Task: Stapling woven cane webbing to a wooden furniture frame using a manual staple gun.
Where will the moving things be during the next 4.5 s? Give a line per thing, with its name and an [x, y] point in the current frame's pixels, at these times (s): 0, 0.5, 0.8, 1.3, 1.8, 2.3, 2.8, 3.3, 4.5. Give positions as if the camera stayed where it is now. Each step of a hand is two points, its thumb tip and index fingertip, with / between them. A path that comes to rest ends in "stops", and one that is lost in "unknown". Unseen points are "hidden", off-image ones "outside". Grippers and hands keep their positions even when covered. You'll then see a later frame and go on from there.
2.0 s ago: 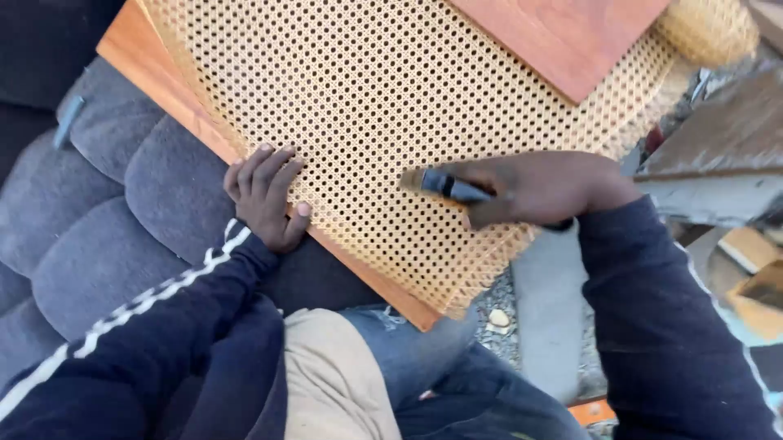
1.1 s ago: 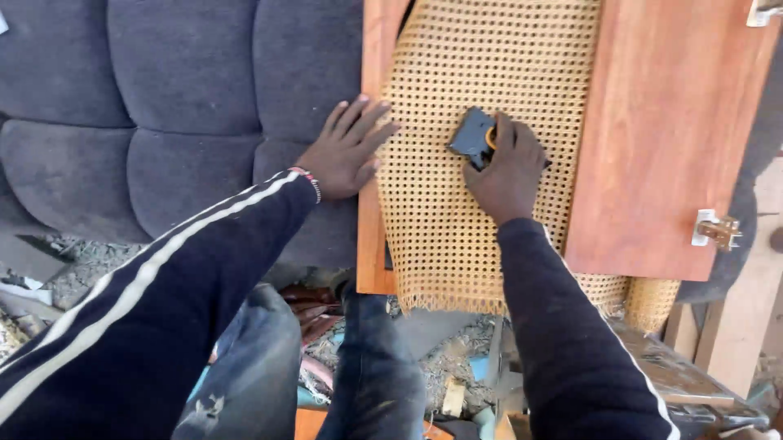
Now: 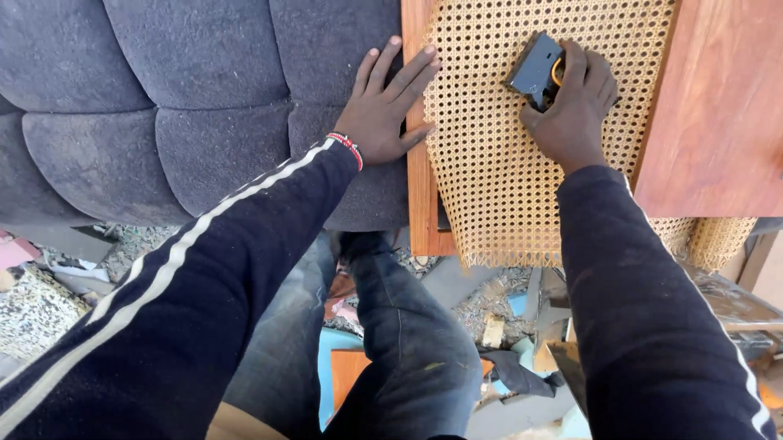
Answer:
black and orange staple gun: [548, 73] [548, 75] [546, 79] [545, 76] [581, 58] [581, 58] [581, 58] [581, 58] [496, 253]
woven cane webbing sheet: [514, 128] [514, 128] [514, 128] [514, 128] [514, 128] [525, 38] [521, 57] [516, 44] [546, 120]
wooden frame with arched cutout: [416, 18] [416, 18] [416, 18] [416, 18] [416, 18] [416, 18] [416, 18] [416, 18] [402, 140]
left hand: [438, 129]/[437, 64] [437, 127]/[437, 62] [435, 129]/[435, 59] [436, 124]/[439, 66] [417, 114]/[434, 64] [407, 154]/[420, 119] [418, 245]/[404, 235] [430, 230]/[429, 222] [417, 253]/[416, 232]
right hand: [523, 107]/[561, 49] [527, 106]/[560, 49] [526, 113]/[558, 52] [537, 118]/[564, 52] [469, 134]/[467, 80] [425, 186]/[424, 107] [420, 189]/[417, 111] [432, 195]/[420, 115] [510, 285]/[529, 264]

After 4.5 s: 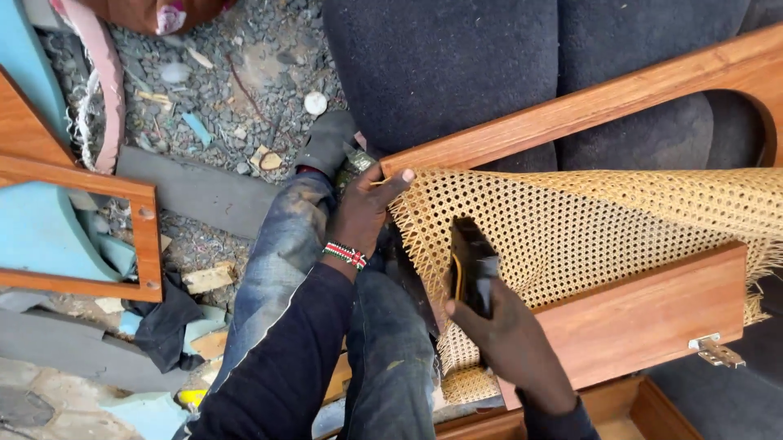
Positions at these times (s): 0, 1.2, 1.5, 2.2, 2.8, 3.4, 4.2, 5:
black and orange staple gun: [472, 266] [608, 222] [608, 222] [608, 222] [608, 222] [608, 222] [608, 222] [477, 287]
woven cane webbing sheet: [575, 238] [564, 224] [556, 225] [552, 215] [596, 188] [598, 185] [576, 206] [589, 223]
wooden frame with arched cutout: [593, 106] [602, 110] [609, 114] [608, 109] [598, 99] [598, 96] [590, 98] [606, 98]
left hand: [411, 173]/[412, 156] [392, 185]/[392, 171] [394, 202]/[408, 174] [414, 159]/[416, 150] [409, 157]/[404, 135] [424, 154]/[449, 141] [425, 156]/[444, 147] [418, 159]/[440, 151]
right hand: [444, 300]/[455, 300] [657, 240]/[705, 252] [652, 81]/[719, 100] [672, 41]/[722, 42] [514, 166]/[537, 164] [510, 123]/[544, 111] [558, 231]/[632, 261] [467, 304]/[459, 281]

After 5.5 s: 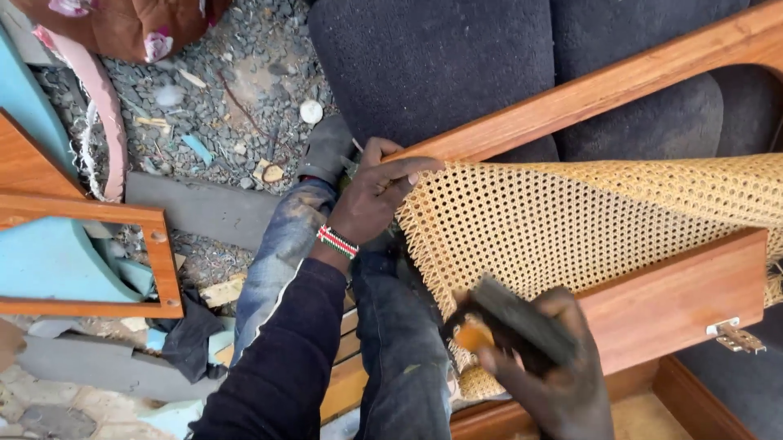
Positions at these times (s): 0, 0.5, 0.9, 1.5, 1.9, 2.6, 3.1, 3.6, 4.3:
black and orange staple gun: [514, 325] [448, 289] [476, 245] [449, 217] [458, 210] [451, 211] [451, 210] [483, 223] [601, 234]
woven cane webbing sheet: [581, 222] [583, 226] [582, 223] [572, 221] [565, 218] [565, 218] [559, 217] [565, 222] [550, 226]
wooden frame with arched cutout: [587, 95] [597, 101] [598, 93] [585, 93] [581, 91] [576, 93] [570, 95] [580, 96] [583, 99]
left hand: [414, 175]/[434, 161] [417, 179]/[436, 167] [419, 179]/[438, 164] [410, 170]/[434, 159] [408, 170]/[434, 158] [412, 167]/[433, 152] [408, 168]/[433, 161] [407, 171]/[433, 162] [411, 180]/[401, 163]
right hand: [483, 356]/[529, 331] [419, 324]/[425, 295] [456, 270]/[469, 276] [425, 231]/[450, 212] [443, 226]/[453, 231] [441, 232]/[456, 223] [436, 238]/[455, 216] [463, 240]/[478, 223] [568, 235]/[614, 238]

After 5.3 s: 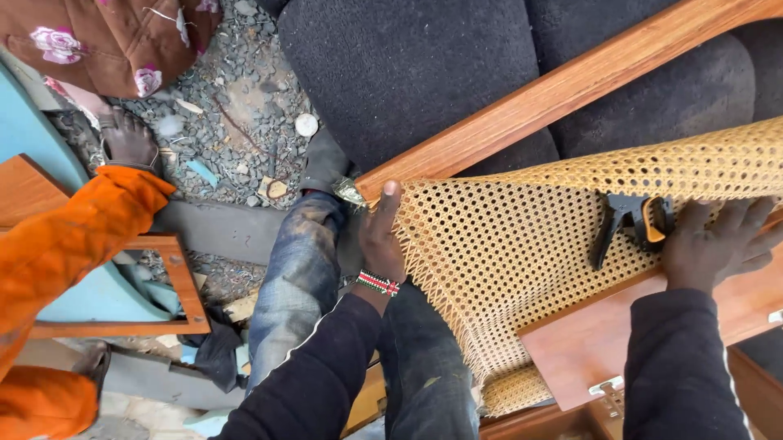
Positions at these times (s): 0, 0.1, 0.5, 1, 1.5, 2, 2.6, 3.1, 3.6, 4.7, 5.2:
black and orange staple gun: [634, 220] [634, 220] [634, 220] [640, 213] [607, 293] [450, 234] [439, 224] [435, 221] [433, 222] [421, 205] [428, 205]
woven cane webbing sheet: [563, 232] [564, 231] [570, 228] [559, 227] [562, 218] [539, 222] [535, 216] [547, 214] [570, 217] [560, 223] [560, 223]
wooden frame with arched cutout: [575, 86] [575, 87] [572, 83] [573, 86] [588, 79] [581, 83] [587, 82] [590, 83] [605, 84] [621, 70] [621, 70]
left hand: [386, 211]/[391, 188] [383, 213]/[393, 190] [379, 217]/[394, 187] [375, 203]/[398, 182] [399, 194]/[400, 182] [398, 183]/[361, 220] [393, 183]/[361, 221] [400, 186]/[364, 215] [397, 209]/[411, 183] [436, 224]/[379, 188] [427, 227]/[371, 186]
right hand: [704, 200]/[751, 193] [704, 198]/[744, 193] [709, 195]/[737, 193] [588, 231]/[688, 197] [596, 344]/[611, 339] [434, 264]/[452, 272] [418, 251]/[442, 263] [414, 246]/[434, 253] [406, 248]/[421, 231] [387, 234]/[411, 231] [384, 233]/[408, 233]

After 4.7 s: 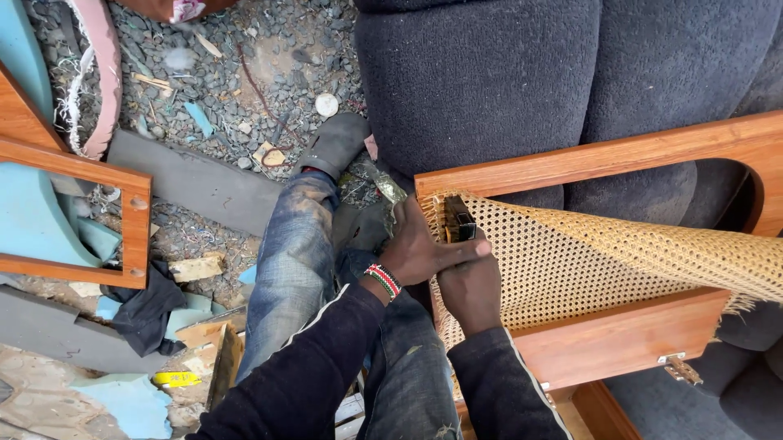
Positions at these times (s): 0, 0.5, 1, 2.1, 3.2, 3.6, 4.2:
black and orange staple gun: [459, 222] [461, 223] [459, 221] [459, 229] [551, 319] [563, 353] [589, 334]
woven cane webbing sheet: [581, 269] [581, 269] [581, 269] [581, 269] [609, 285] [619, 264] [658, 258]
left hand: [481, 245]/[417, 195] [483, 247]/[418, 193] [485, 246]/[414, 187] [437, 196]/[424, 185] [443, 214]/[497, 174] [584, 210]/[607, 190] [686, 179]/[664, 146]
right hand: [435, 242]/[449, 243] [428, 240]/[442, 243] [431, 237]/[442, 243] [443, 252]/[452, 259] [531, 326]/[533, 323] [544, 351]/[546, 355] [559, 337]/[585, 341]

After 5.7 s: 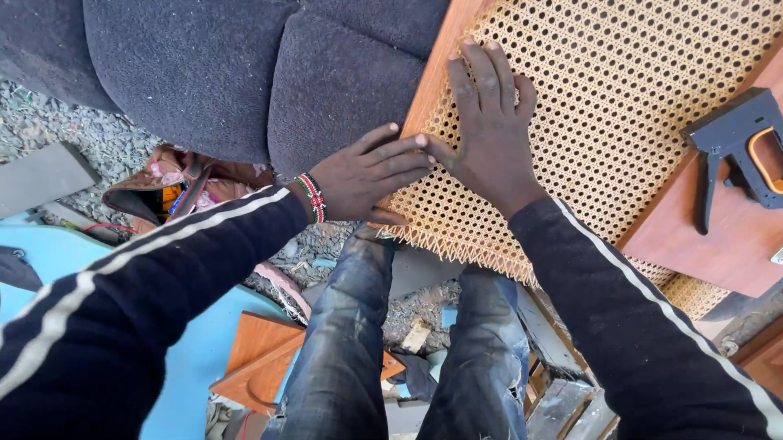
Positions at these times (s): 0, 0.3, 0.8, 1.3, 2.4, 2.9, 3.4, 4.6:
black and orange staple gun: [740, 147] [740, 147] [738, 152] [593, 199] [379, 211] [383, 216] [392, 211] [400, 214]
woven cane webbing sheet: [587, 128] [587, 134] [573, 118] stops
left hand: [409, 230]/[433, 165] [404, 232]/[432, 162] [402, 238]/[425, 150] [400, 239]/[425, 150] [392, 235]/[414, 148] stops
right hand: [414, 131]/[451, 60] [432, 133]/[455, 62] [663, 196]/[755, 156] [593, 204]/[592, 193] [408, 228]/[440, 211] [415, 237]/[439, 217] [416, 230]/[445, 220] [442, 233]/[451, 226]

